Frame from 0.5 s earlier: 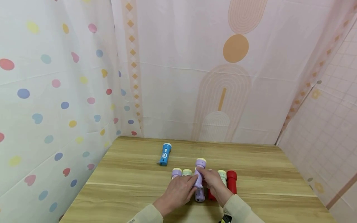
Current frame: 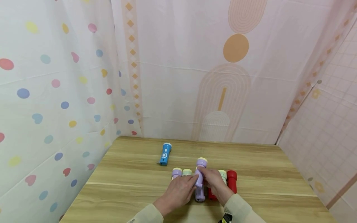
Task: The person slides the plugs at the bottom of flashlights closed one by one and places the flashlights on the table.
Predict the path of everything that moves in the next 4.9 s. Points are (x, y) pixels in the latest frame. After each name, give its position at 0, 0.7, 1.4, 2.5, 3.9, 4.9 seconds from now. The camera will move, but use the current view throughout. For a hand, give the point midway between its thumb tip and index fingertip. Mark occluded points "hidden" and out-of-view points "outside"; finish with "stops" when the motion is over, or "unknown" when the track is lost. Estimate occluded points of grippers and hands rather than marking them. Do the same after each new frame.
purple flashlight with yellow rim: (200, 173) (202, 173) (208, 172) (226, 170) (244, 176) (244, 184)
left hand: (189, 180) (187, 181) (181, 186) stops
right hand: (189, 169) (193, 169) (199, 167) (216, 166) (235, 171) (234, 179)

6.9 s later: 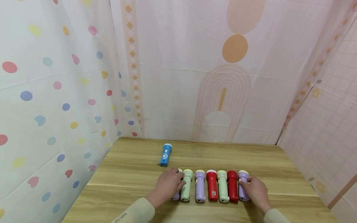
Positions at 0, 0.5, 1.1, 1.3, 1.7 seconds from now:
left hand: (176, 178) (169, 168) (159, 156) (157, 151) unknown

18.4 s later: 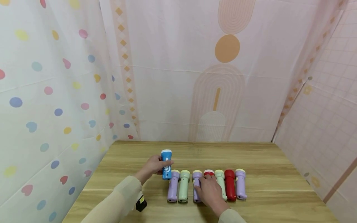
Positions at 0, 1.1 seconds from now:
blue flashlight with white rim: (167, 164) (160, 181)
left hand: (161, 162) (155, 178)

